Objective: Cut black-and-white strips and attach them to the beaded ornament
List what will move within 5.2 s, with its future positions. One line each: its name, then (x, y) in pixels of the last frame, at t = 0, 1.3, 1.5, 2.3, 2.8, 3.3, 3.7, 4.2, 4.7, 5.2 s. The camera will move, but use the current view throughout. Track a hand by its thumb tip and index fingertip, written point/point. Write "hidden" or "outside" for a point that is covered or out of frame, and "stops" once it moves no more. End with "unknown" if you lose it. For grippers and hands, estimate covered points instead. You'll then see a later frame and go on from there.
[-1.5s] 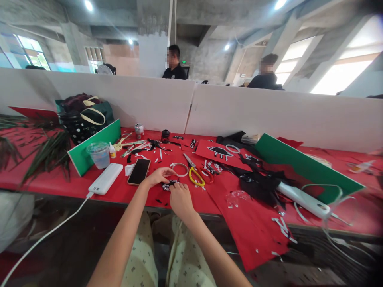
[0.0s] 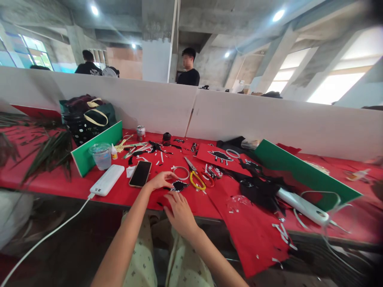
black beaded ornament: (178, 187) (170, 190) stops
small black-and-white strip: hidden hidden hidden hidden (163, 153) (167, 163) (167, 168) stops
left hand: (174, 188)/(178, 179) (166, 169)/(168, 167) (167, 167)/(167, 167) (169, 166)/(169, 165) (167, 167)/(167, 165) (167, 165)/(168, 165) (168, 168)/(168, 166) (168, 168)/(167, 164) stops
right hand: (167, 205)/(164, 195) (169, 153)/(167, 149) (167, 149)/(164, 146) (163, 150)/(165, 149) (164, 152)/(164, 153) (169, 162)/(166, 163) (168, 169)/(167, 171) stops

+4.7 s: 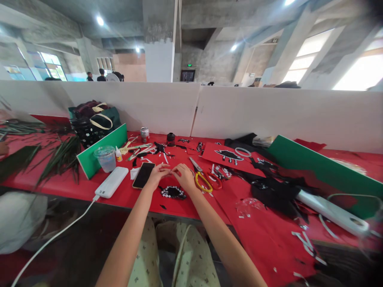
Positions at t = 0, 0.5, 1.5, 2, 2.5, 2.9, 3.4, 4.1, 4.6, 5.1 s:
small black-and-white strip: (171, 171) (170, 172) (171, 190) (170, 191) hidden hidden hidden hidden hidden hidden
left hand: (171, 170)/(169, 166) (171, 171)/(168, 167) (169, 194)/(180, 180) (168, 194)/(181, 182) (169, 195)/(180, 184) (169, 195)/(178, 185) (168, 194)/(180, 186) (169, 194)/(180, 186) (169, 194)/(175, 187) (168, 193)/(172, 187)
right hand: (172, 171)/(172, 173) (173, 172)/(171, 173) (173, 194)/(172, 197) (173, 195)/(171, 198) (173, 202)/(170, 199) (176, 202)/(171, 194) (176, 202)/(172, 200) (178, 200)/(173, 199) (178, 202)/(173, 200) (182, 201)/(181, 204)

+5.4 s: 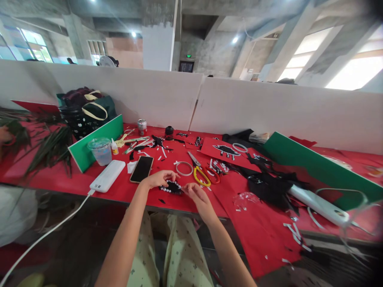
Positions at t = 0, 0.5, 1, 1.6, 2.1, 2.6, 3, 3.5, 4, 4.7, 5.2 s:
black beaded ornament: (171, 188) (171, 184) (176, 184) (180, 186) stops
left hand: (167, 187)/(172, 181) (166, 185)/(176, 179) (172, 186)/(177, 179) (179, 181)/(178, 181) (178, 175)/(177, 172) (173, 169)/(172, 169) (163, 163)/(163, 165) (167, 163)/(164, 167) (166, 165)/(166, 167) (165, 165)/(167, 166) (166, 166)/(164, 169)
right hand: (190, 188)/(189, 191) (192, 183)/(193, 184) (181, 169)/(183, 169) (181, 170)/(181, 171) (177, 172)/(179, 171) (178, 170)/(180, 173) (202, 162)/(199, 167) (235, 170)/(231, 169) (227, 168)/(224, 166) (224, 166)/(221, 164) (222, 162)/(221, 162)

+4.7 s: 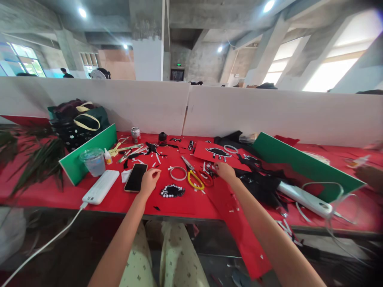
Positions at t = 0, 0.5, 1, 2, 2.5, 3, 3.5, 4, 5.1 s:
small black-and-white strip: hidden (212, 165) (179, 176) (167, 175) (167, 176) (175, 189) hidden hidden hidden
left hand: (159, 172)/(162, 172) (161, 173)/(158, 175) (162, 173)/(166, 169) (167, 175)/(168, 177) (167, 174)/(168, 177) (170, 190)/(172, 180) (169, 192)/(173, 181) (159, 183)/(165, 181) (164, 204)/(172, 195)
right hand: (217, 169)/(215, 167) (214, 165)/(214, 165) (180, 176)/(179, 177) (168, 178)/(166, 177) (168, 179)/(166, 177) (177, 191)/(175, 192) (178, 194)/(173, 196) (174, 199)/(172, 199) (176, 198)/(174, 198)

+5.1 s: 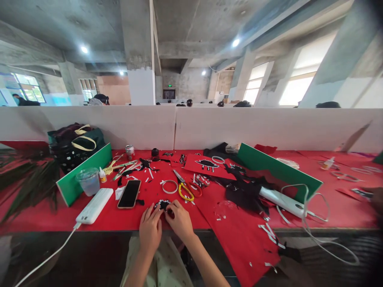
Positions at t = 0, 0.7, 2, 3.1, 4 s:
right hand: (168, 213)/(166, 212) (168, 215)/(166, 215) (171, 208)/(170, 207) (178, 210)/(170, 211) (174, 210)/(171, 209)

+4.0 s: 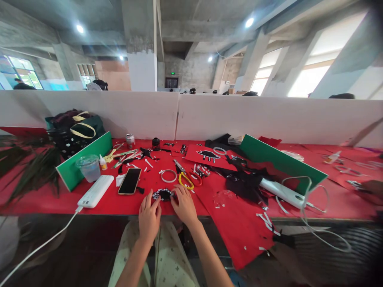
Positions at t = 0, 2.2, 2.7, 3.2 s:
large red sheet: (235, 218) hidden (206, 154) (206, 154)
left hand: (157, 204)/(160, 196) (157, 205)/(160, 195) (157, 203)/(157, 191) (103, 169)/(82, 168)

